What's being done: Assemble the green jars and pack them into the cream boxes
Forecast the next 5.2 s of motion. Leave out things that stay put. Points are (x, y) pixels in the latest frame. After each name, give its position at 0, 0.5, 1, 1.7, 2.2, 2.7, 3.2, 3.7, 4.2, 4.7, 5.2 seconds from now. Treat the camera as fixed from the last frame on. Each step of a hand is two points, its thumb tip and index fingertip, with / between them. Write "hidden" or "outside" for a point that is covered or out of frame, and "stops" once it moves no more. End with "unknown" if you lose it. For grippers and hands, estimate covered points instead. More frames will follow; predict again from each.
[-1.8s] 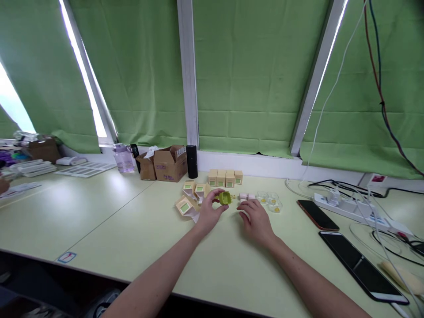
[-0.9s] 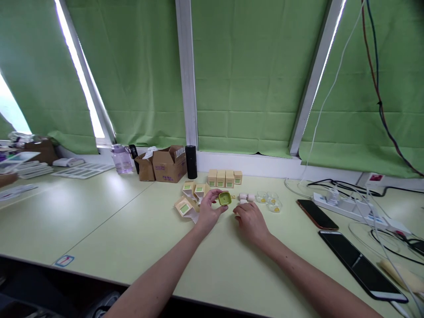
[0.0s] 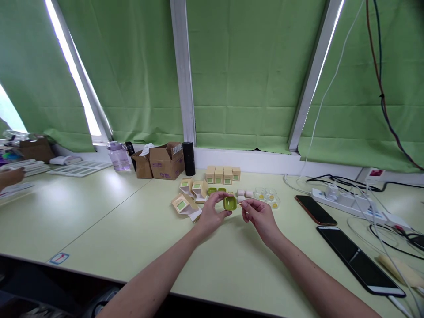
green square jar lid: (230, 203) (231, 204) (233, 208) (233, 209) (233, 210) (234, 211) (234, 212) (234, 212) (232, 206) (237, 205) (236, 208)
small yellow loop handle: (240, 202) (239, 202) (237, 208) (236, 209) hidden hidden hidden hidden hidden hidden (231, 207)
left hand: (230, 212)/(230, 197) (232, 214)/(230, 198) (234, 217)/(234, 201) (236, 218)/(236, 203) (236, 220)/(237, 204) (237, 220)/(238, 204) (238, 221)/(239, 204) (238, 221)/(239, 205) (234, 215)/(233, 199) (231, 208)/(230, 201) (230, 207)/(230, 209)
right hand: (242, 203)/(240, 205) (241, 206)/(243, 201) (242, 209)/(237, 205) (242, 209)/(237, 208) (242, 209)/(238, 210) (241, 210)/(238, 212) (242, 210)/(238, 213) (241, 210)/(238, 213) (243, 214)/(236, 199) (243, 211)/(238, 197) (240, 212)/(237, 201)

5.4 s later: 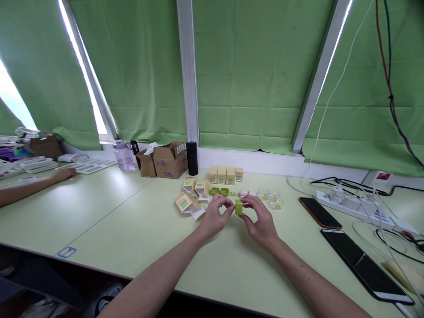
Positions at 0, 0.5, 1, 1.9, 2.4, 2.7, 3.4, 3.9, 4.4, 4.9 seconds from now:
left hand: (233, 207)/(233, 209) (233, 207)/(233, 210) (232, 207)/(231, 210) (227, 202)/(228, 206) (235, 214)/(237, 198) (234, 212)/(239, 199) (235, 212)/(239, 199) stops

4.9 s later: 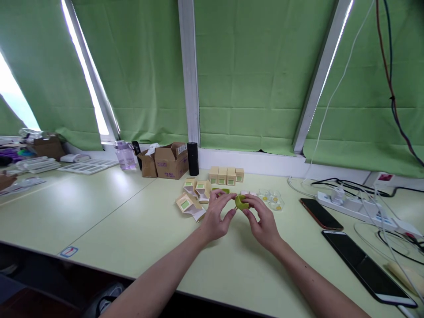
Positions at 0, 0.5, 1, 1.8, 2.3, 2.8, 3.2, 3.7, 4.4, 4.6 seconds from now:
green square jar lid: (242, 202) (242, 205) (240, 210) (230, 198) (229, 198) (229, 198) (229, 198) (231, 200) (233, 205) (233, 205)
small yellow loop handle: (237, 208) (240, 210) (238, 209) (225, 196) hidden hidden hidden hidden (228, 204) (228, 204)
left hand: (234, 211)/(237, 196) (233, 213)/(240, 199) (237, 216)/(242, 203) (234, 207)/(231, 192) (233, 209)/(228, 194) (232, 208)/(228, 192) (233, 208)/(228, 192) (233, 210)/(230, 194) (234, 213)/(234, 198) (234, 214)/(234, 199)
right hand: (246, 209)/(241, 204) (249, 201)/(245, 209) (247, 202)/(243, 213) (251, 206)/(247, 198) (244, 200)/(245, 196) (252, 198)/(246, 198) (248, 205)/(247, 196) (244, 204)/(243, 198) (239, 205)/(239, 204) (239, 204)/(238, 205)

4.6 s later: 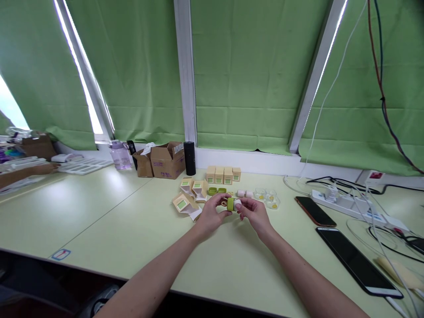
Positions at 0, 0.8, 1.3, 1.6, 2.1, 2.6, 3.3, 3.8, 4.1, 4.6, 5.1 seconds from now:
left hand: (231, 213)/(231, 198) (232, 214)/(231, 200) (233, 214)/(230, 200) (233, 215)/(230, 201) (233, 212)/(231, 199) (233, 203)/(231, 192) (234, 205)/(237, 196) (234, 205)/(235, 197) (234, 203)/(234, 198) (235, 203)/(232, 197) (237, 206)/(235, 197)
right hand: (236, 204)/(235, 204) (236, 203)/(234, 199) (237, 202)/(235, 201) (237, 203)/(235, 202) (236, 202)/(235, 201) (239, 201)/(237, 200) (237, 209)/(231, 199) stops

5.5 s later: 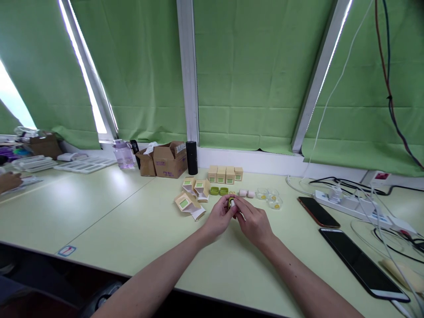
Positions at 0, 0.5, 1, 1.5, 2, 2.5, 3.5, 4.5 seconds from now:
green square jar lid: (231, 201) (230, 202) (234, 206) (234, 200) (235, 203) (235, 202) (221, 189) (220, 188)
white jar insert: (233, 203) (233, 202) (234, 200) (238, 195) hidden hidden (227, 192) (225, 191)
clear jar with yellow label: (275, 203) (275, 203) (275, 203) (275, 203) (275, 203) (275, 203) (274, 203) (247, 198)
left hand: (239, 205)/(238, 198) (238, 204)/(237, 197) (233, 198)/(236, 197) (229, 203)/(230, 189) (228, 208)/(238, 197) (234, 208)/(235, 195) (222, 190)/(225, 196) (220, 189)/(223, 195)
right hand: (239, 209)/(231, 199) (238, 209)/(233, 196) (238, 208)/(238, 196) (240, 201)/(240, 197) (240, 200)/(239, 201) (243, 199)/(239, 205) (283, 203)/(279, 197) (251, 200)/(249, 194)

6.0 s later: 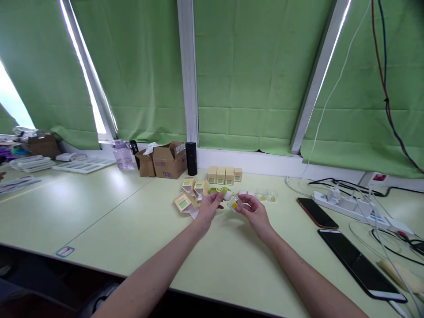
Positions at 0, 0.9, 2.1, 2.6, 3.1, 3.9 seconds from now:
green square jar lid: (224, 192) (229, 196) (231, 197) (234, 201) (234, 203) (238, 197)
white jar insert: (228, 195) (232, 201) (235, 203) hidden hidden (238, 202)
left hand: (224, 192)/(227, 198) (229, 196)/(231, 201) (232, 199)/(231, 203) (235, 203)/(234, 205) (230, 198)/(231, 196) (231, 205)/(233, 195)
right hand: (236, 207)/(239, 198) (237, 206)/(239, 200) (236, 207)/(239, 200) (234, 212)/(236, 198) (235, 210)/(238, 196) (245, 203)/(243, 195)

